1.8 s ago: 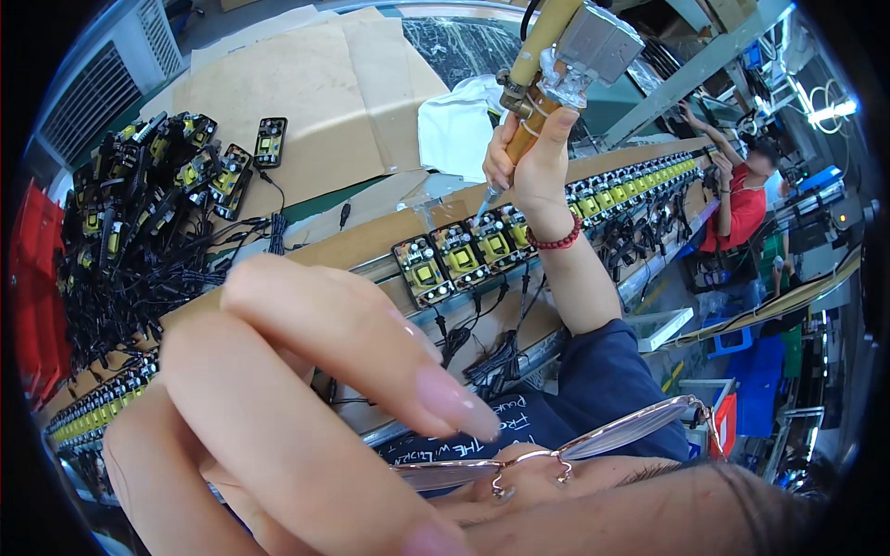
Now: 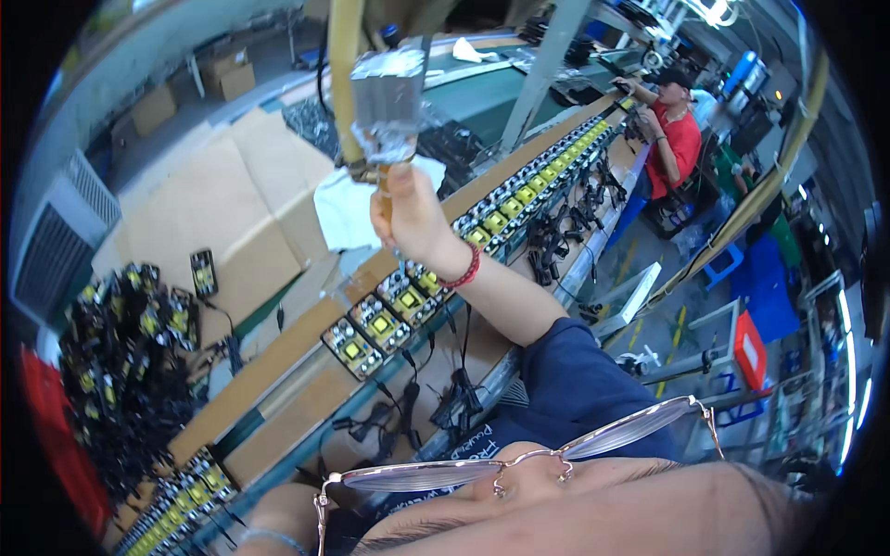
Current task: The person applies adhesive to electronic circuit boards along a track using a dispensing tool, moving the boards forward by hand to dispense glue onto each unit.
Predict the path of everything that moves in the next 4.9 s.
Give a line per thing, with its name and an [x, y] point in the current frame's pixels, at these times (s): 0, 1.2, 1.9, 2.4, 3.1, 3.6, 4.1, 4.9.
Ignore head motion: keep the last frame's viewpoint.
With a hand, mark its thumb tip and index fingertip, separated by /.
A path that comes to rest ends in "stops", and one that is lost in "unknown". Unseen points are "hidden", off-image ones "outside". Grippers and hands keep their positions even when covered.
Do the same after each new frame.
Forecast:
glue dispensing gun: [387, 150] [450, 192] [437, 199] [462, 160] [431, 208] [439, 197] [402, 145] [396, 156]
black and yellow circuit board: [352, 347] [384, 321] [382, 317] [399, 303] stops
black and yellow circuit board: [380, 324] [380, 324] [380, 324] [425, 283] stops
black and yellow circuit board: [406, 300] [406, 300] [406, 300] [452, 264] hidden hidden [446, 273] hidden
left hand: outside [395, 373]/[376, 338] [404, 381]/[383, 343] [426, 364]/[408, 328] [318, 378]/[292, 333] outside outside outside
right hand: [403, 167]/[372, 199] [472, 205]/[413, 227] [463, 214]/[418, 243] [480, 171]/[422, 198] [458, 222]/[409, 241] [464, 209]/[424, 245] [421, 151]/[372, 179] [411, 168]/[380, 197]

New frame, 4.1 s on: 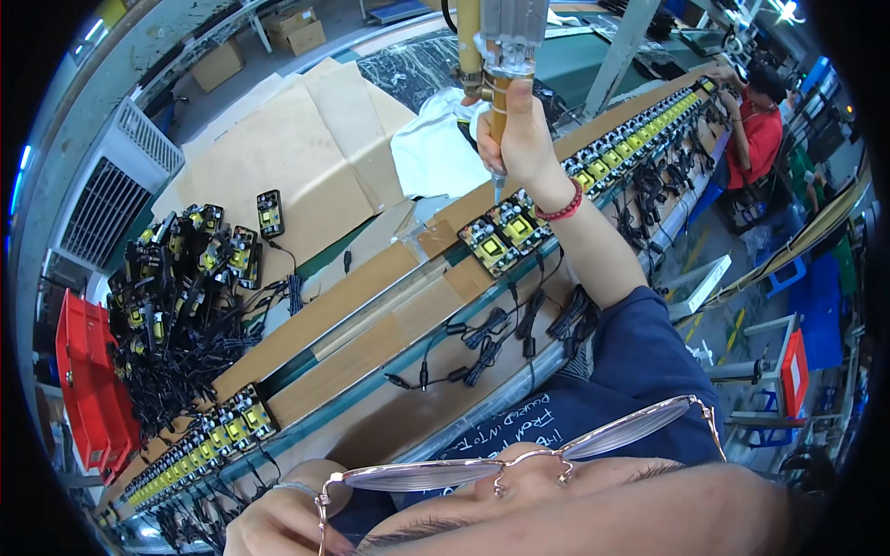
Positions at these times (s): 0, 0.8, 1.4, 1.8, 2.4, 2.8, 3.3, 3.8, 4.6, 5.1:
glue dispensing gun: [502, 72] [495, 84] [503, 83] [506, 81] [504, 81] [509, 70] [486, 107] [488, 98] stops
left hand: outside outside [346, 348]/[359, 319] [478, 317]/[463, 272] [481, 320]/[465, 277] [526, 316]/[501, 260] [527, 306]/[509, 257] [529, 306]/[513, 259] [526, 310]/[513, 264] [519, 307]/[522, 273]
right hand: [526, 77]/[466, 108] [513, 94]/[473, 129] [522, 91]/[483, 123] [514, 92]/[491, 130] [513, 87]/[482, 114] [522, 81]/[477, 108] [510, 116]/[453, 149] [525, 112]/[467, 144] [521, 111]/[472, 143] [502, 108]/[475, 147]

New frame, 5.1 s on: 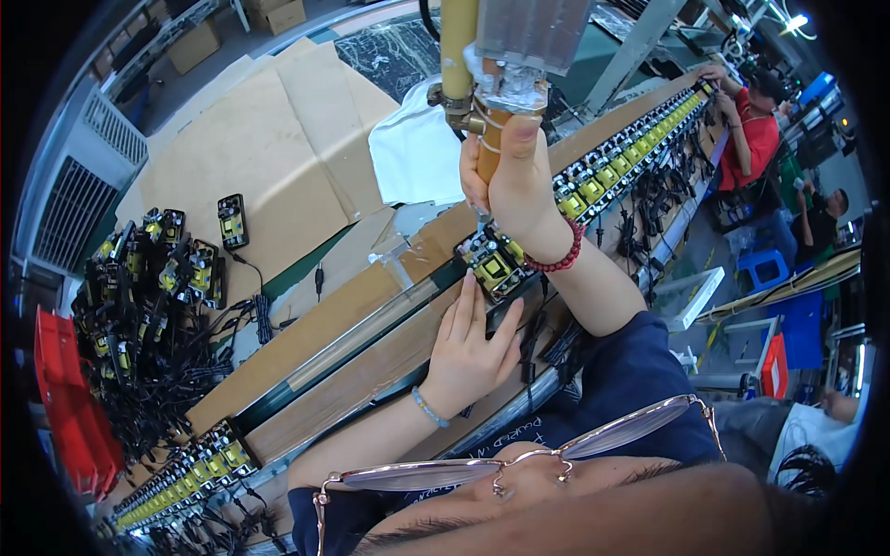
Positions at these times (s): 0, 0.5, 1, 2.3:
glue dispensing gun: [503, 100] [496, 100] [553, 206] [503, 114]
right hand: [522, 118]/[476, 161] [520, 114]/[466, 151] [571, 234]/[485, 224] [463, 147]/[472, 149]

